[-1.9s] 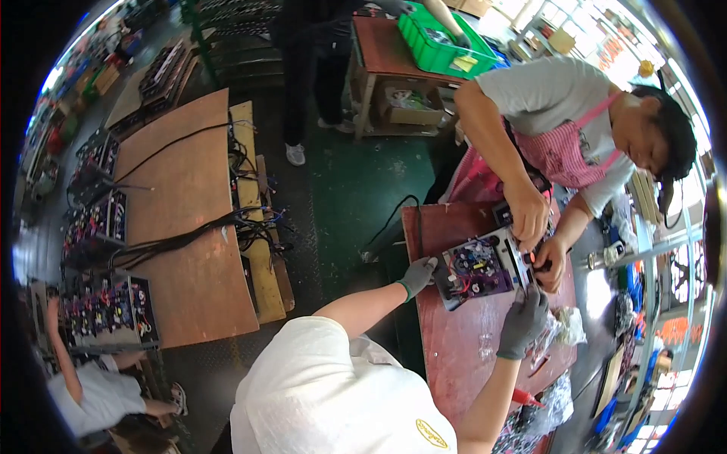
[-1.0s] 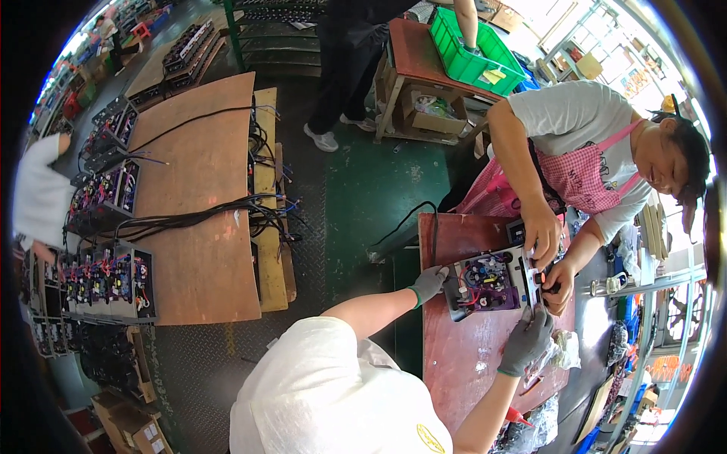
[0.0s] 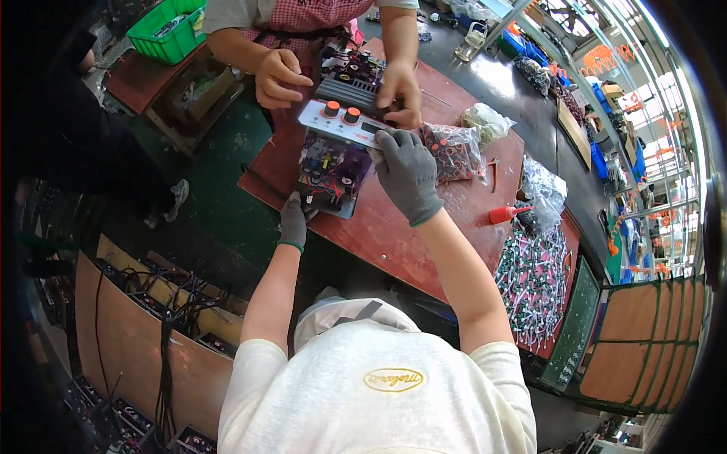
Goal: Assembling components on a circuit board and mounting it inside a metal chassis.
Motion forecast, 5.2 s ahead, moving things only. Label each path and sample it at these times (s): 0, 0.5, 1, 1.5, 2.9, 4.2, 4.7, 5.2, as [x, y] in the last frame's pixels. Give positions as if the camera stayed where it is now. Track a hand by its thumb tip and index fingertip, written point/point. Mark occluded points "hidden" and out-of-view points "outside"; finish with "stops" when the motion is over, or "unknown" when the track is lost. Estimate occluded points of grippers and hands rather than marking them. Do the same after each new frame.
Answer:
open metal chassis with purple circuit board: [336, 159] [345, 166] [416, 215] [441, 237] [426, 240] [432, 243] stops
left hand: [294, 193]/[303, 190] [276, 186]/[288, 195] [365, 235]/[359, 251] [408, 302]/[402, 312] [393, 250]/[395, 255] [457, 204]/[462, 182] [459, 202]/[464, 182] [460, 184]/[460, 163]
right hand: [375, 149]/[380, 136] [400, 136]/[407, 136] [467, 186]/[466, 187] [453, 240]/[451, 222] [460, 206]/[467, 213] [466, 209]/[478, 202] [461, 207]/[481, 194] [480, 207]/[492, 195]

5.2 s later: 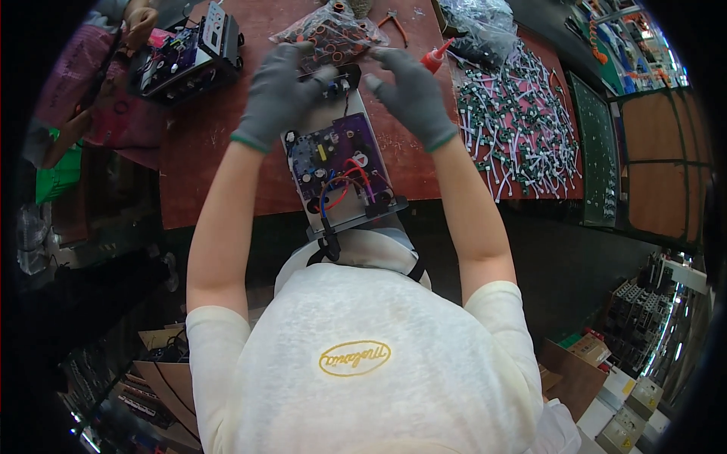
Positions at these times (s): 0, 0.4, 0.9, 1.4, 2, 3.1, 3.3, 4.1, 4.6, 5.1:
left hand: [321, 74]/[306, 52] [299, 152]/[287, 137] [283, 142]/[285, 137] [277, 149]/[276, 139] [274, 155]/[275, 146] [319, 102]/[309, 64] [319, 100]/[309, 66] [316, 98]/[310, 65] [287, 156]/[289, 150] [250, 132]/[259, 121]
right hand: [367, 80]/[374, 56] [319, 134]/[310, 122] [292, 135]/[287, 128] [323, 103]/[317, 97] [327, 93]/[321, 83] [340, 107]/[352, 107] [340, 107]/[351, 108] [335, 101]/[346, 100] [306, 148]/[297, 137] [297, 130]/[294, 123]

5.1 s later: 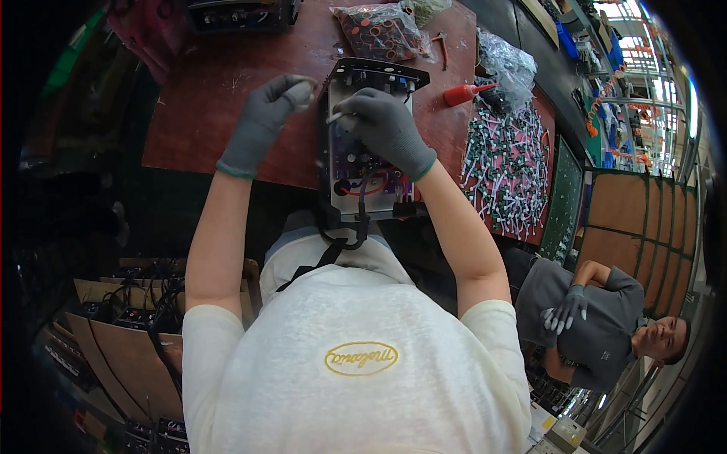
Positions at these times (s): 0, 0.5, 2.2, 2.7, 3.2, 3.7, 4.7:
left hand: [303, 90]/[313, 83] [315, 148]/[322, 147] [373, 82]/[374, 69] [376, 88]/[380, 55] stops
right hand: [351, 108]/[349, 100] [334, 122]/[321, 112] [385, 97]/[385, 96] [385, 89]/[380, 92] stops

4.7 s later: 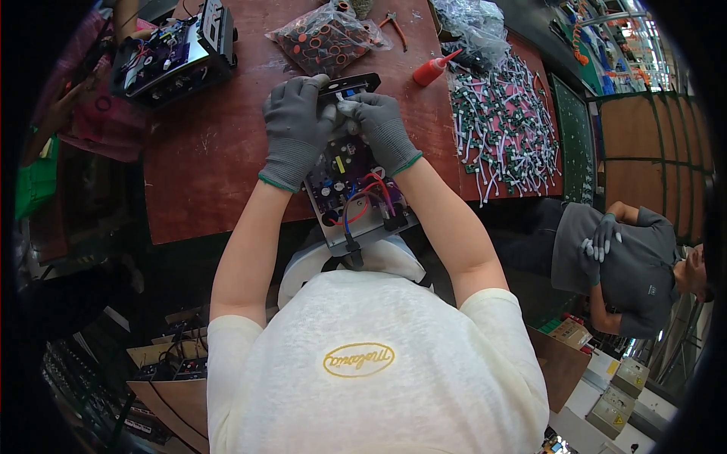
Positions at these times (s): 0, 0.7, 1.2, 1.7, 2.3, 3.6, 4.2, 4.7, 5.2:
left hand: [329, 105]/[323, 77] [300, 102]/[296, 76] [290, 104]/[288, 85] [290, 109]/[286, 84] [290, 116]/[290, 85] [307, 122]/[287, 88] [302, 121]/[285, 90] [303, 121]/[279, 91] [333, 125]/[320, 121]
right hand: [342, 104]/[338, 108] [352, 107]/[351, 107] [318, 123]/[321, 121] [303, 130]/[318, 129] [305, 127]/[322, 127] [371, 111]/[379, 88] [381, 112]/[393, 91] [360, 107]/[363, 105] [352, 115]/[351, 124]

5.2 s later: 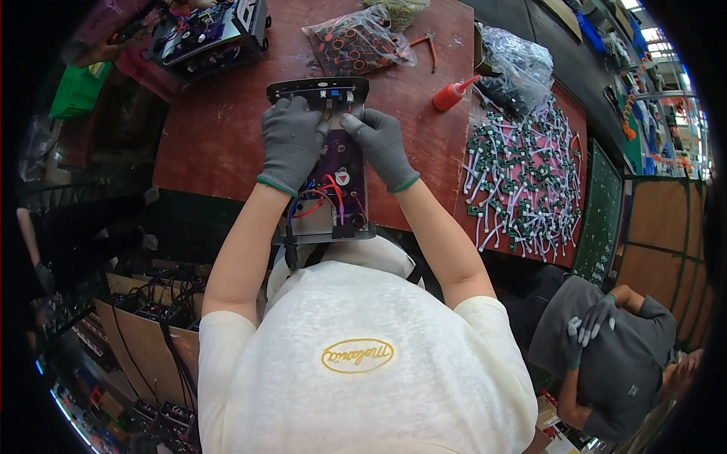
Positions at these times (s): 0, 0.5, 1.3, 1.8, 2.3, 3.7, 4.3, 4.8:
red glue squeeze bottle: [449, 96] [449, 96] [456, 87] [467, 107] [403, 44] [374, 39] stops
left hand: [326, 124]/[316, 117] [329, 127]/[319, 124] [328, 131]/[320, 132] [328, 131]/[322, 129] [329, 131]/[322, 131] stops
right hand: [345, 118]/[344, 127] [346, 125]/[350, 134] [450, 91]/[452, 88] [492, 99]/[492, 99] [386, 40]/[420, 16] [346, 37]/[369, 21] [342, 36]/[366, 20] [348, 34]/[375, 18]

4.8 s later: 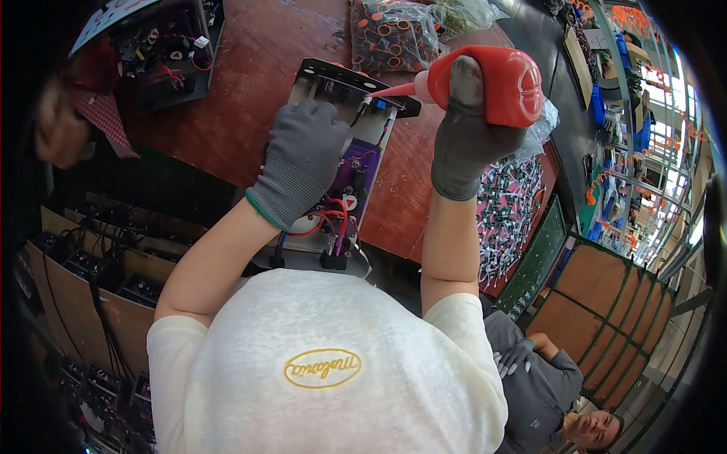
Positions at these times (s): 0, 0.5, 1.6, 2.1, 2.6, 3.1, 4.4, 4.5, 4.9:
open metal chassis with purple circuit board: [337, 163] [339, 163] [337, 165] [335, 167] [335, 167] [334, 167] [333, 167] [335, 167] [323, 169]
red glue squeeze bottle: [479, 85] [480, 86] [484, 134] [443, 149] [439, 146] [434, 148] [422, 157] [439, 164] [488, 175]
left hand: [337, 138]/[336, 136] [336, 137]/[337, 134] [338, 130]/[329, 128] [340, 127]/[327, 125] [340, 129]/[328, 125] [341, 128]/[328, 124] [340, 129]/[326, 125] [341, 130]/[329, 125] [322, 47]/[324, 37]
right hand: [456, 63]/[490, 61] [452, 64]/[488, 61] [477, 112]/[485, 111] [407, 126]/[436, 118] [399, 119]/[432, 113] [390, 125]/[426, 118] [378, 136]/[429, 128] [410, 143]/[442, 137] [515, 181]/[487, 170]

